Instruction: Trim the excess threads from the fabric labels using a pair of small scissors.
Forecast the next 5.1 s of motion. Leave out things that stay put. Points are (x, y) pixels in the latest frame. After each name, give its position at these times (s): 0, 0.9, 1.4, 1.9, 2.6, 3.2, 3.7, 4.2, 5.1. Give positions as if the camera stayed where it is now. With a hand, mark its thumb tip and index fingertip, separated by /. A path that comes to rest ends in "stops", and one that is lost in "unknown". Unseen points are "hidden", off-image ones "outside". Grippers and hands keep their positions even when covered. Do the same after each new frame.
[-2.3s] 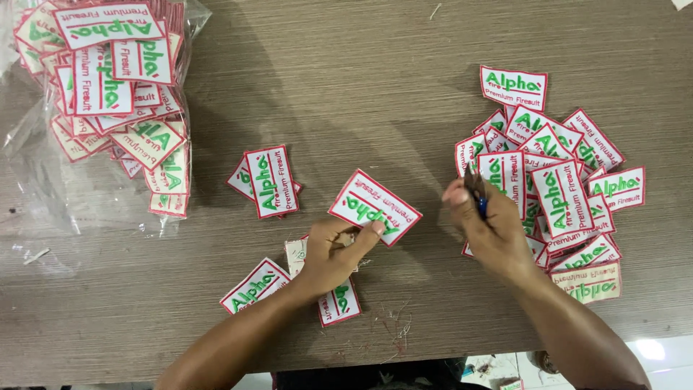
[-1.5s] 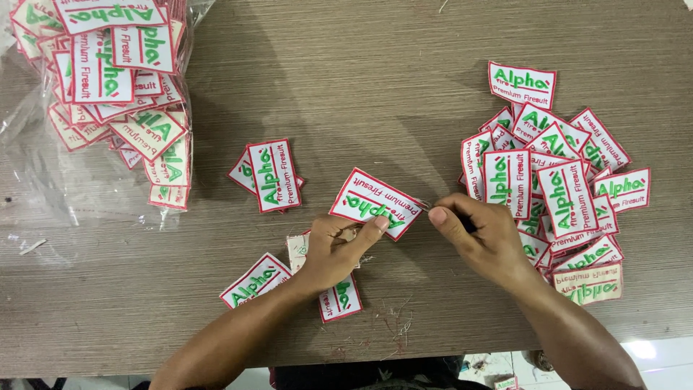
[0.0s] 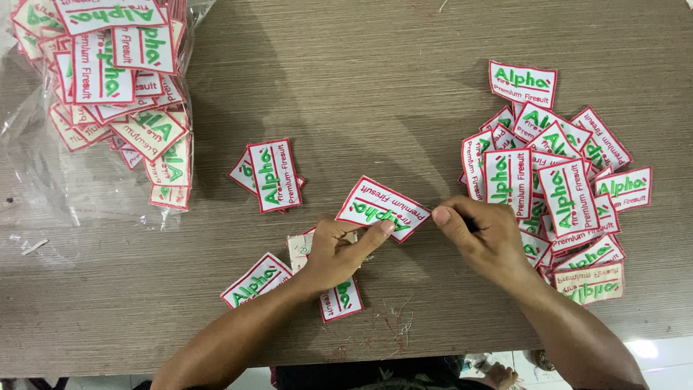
white embroidered Alpha label with red border: (382, 208) (407, 227) (411, 239) (415, 240) (401, 241) (398, 246) (395, 264) (395, 270) (385, 258)
small blue thread snips: (455, 216) (445, 213) (429, 226) (436, 217) (439, 219) (441, 222) (442, 225) (434, 235) (434, 236)
left hand: (384, 231)/(384, 235) (381, 222)/(383, 213) (398, 228)/(404, 219) (399, 228)/(406, 216) (392, 228)/(396, 217) (393, 232)/(398, 222) (402, 240)/(400, 236) (404, 246)/(403, 247) (379, 219)/(384, 233)
right hand: (438, 206)/(437, 227) (440, 214)/(424, 211) (414, 227)/(415, 228) (426, 215)/(417, 227) (424, 222)/(440, 205) (423, 231)/(432, 209) (431, 226)/(429, 218) (424, 235)/(427, 233) (400, 249)/(411, 247)

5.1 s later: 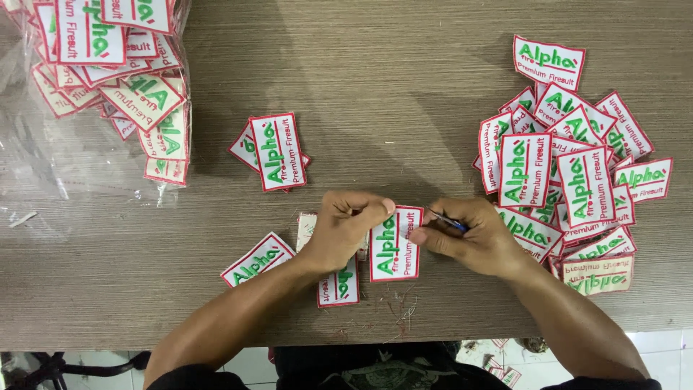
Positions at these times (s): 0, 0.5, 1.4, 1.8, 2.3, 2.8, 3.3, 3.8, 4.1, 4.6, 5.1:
white embroidered Alpha label with red border: (395, 244) (414, 214) (396, 187) (388, 196) (380, 192) (384, 200) (384, 201) (379, 196) (378, 195) (381, 196) (407, 212)
small blue thread snips: (448, 222) (490, 181) (464, 190) (491, 186) (452, 196) (458, 207) (449, 211) (462, 205) (450, 209) (466, 204) (476, 195)
left hand: (391, 203)/(395, 218) (398, 208)/(399, 230) (401, 207)/(401, 193) (405, 199)/(407, 206) (397, 196)/(401, 198) (394, 202)/(399, 202) (392, 203)/(397, 201) (390, 197)/(396, 196) (393, 194)/(398, 194) (394, 198)/(399, 197) (403, 212)/(406, 192)
right hand: (412, 235)/(423, 233) (457, 175)/(451, 181) (437, 196)/(436, 201) (464, 179)/(458, 180) (441, 200)/(459, 186) (440, 207)/(458, 198) (437, 211)/(454, 203) (446, 211)/(462, 197) (435, 213)/(457, 203) (450, 211)/(463, 203) (433, 213)/(452, 184)

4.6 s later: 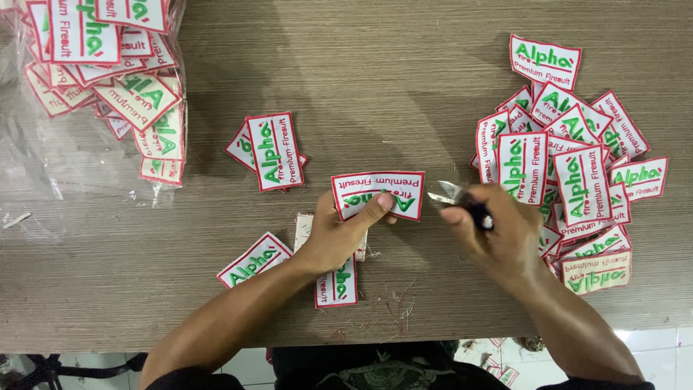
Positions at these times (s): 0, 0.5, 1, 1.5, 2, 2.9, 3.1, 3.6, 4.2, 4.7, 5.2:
white embroidered Alpha label with red border: (378, 195) (404, 211) (391, 198) (402, 198) (404, 198) (406, 202) (405, 204) (407, 208) (403, 197) (395, 187) (405, 183)
small blue thread snips: (463, 203) (473, 193) (439, 209) (435, 207) (436, 208) (438, 206) (444, 208) (440, 216) (445, 262) (423, 275) (455, 207)
left hand: (391, 197)/(396, 196) (401, 211)/(403, 191) (390, 195)/(387, 177) (395, 198)/(391, 185) (396, 199)/(394, 185) (404, 196)/(408, 187) (399, 198)/(403, 192) (399, 202)/(404, 196) (392, 188)/(405, 183) (373, 186)/(383, 177) (395, 192)/(403, 178)
right hand: (447, 210)/(460, 201) (430, 211)/(449, 182) (427, 207)/(445, 189) (426, 208)/(444, 194) (427, 206)/(445, 194) (425, 212)/(447, 194) (430, 207)/(451, 190) (428, 213)/(448, 202) (409, 262)/(420, 231) (402, 285)/(400, 249) (419, 210)/(429, 201)

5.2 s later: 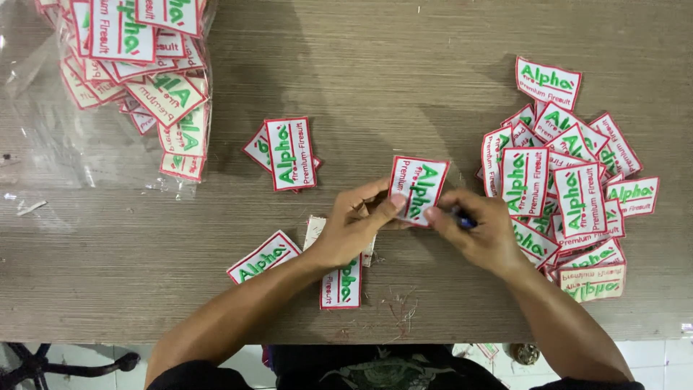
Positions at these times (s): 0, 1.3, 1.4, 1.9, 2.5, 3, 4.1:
white embroidered Alpha label with red border: (417, 191) (377, 183) (375, 182) (371, 183) (370, 183) (372, 185) (374, 175)
small blue thread snips: (462, 216) (437, 203) (435, 203) (439, 208) (437, 205) (435, 206) (438, 212)
left hand: (410, 198)/(416, 186) (403, 206)/(396, 191) (401, 206)/(395, 192) (406, 204)/(395, 193) (412, 198)/(396, 199) (414, 203)/(396, 196) (400, 203)/(398, 193)
right hand: (428, 217)/(438, 209) (426, 203)/(441, 188) (425, 202)/(440, 187) (422, 204)/(440, 192) (422, 205)/(441, 191) (423, 203)/(439, 192) (419, 211)/(446, 204)

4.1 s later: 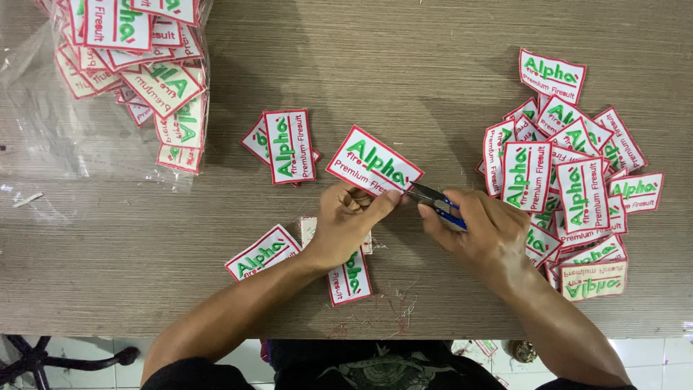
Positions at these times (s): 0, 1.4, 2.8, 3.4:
white embroidered Alpha label with red border: (374, 166) (382, 168) (437, 184) (430, 174)
small blue thread snips: (439, 204) (441, 207) (468, 237) (432, 195)
right hand: (420, 203)/(447, 196) (423, 207)/(441, 202) (435, 234)/(471, 200) (419, 198)/(443, 188)

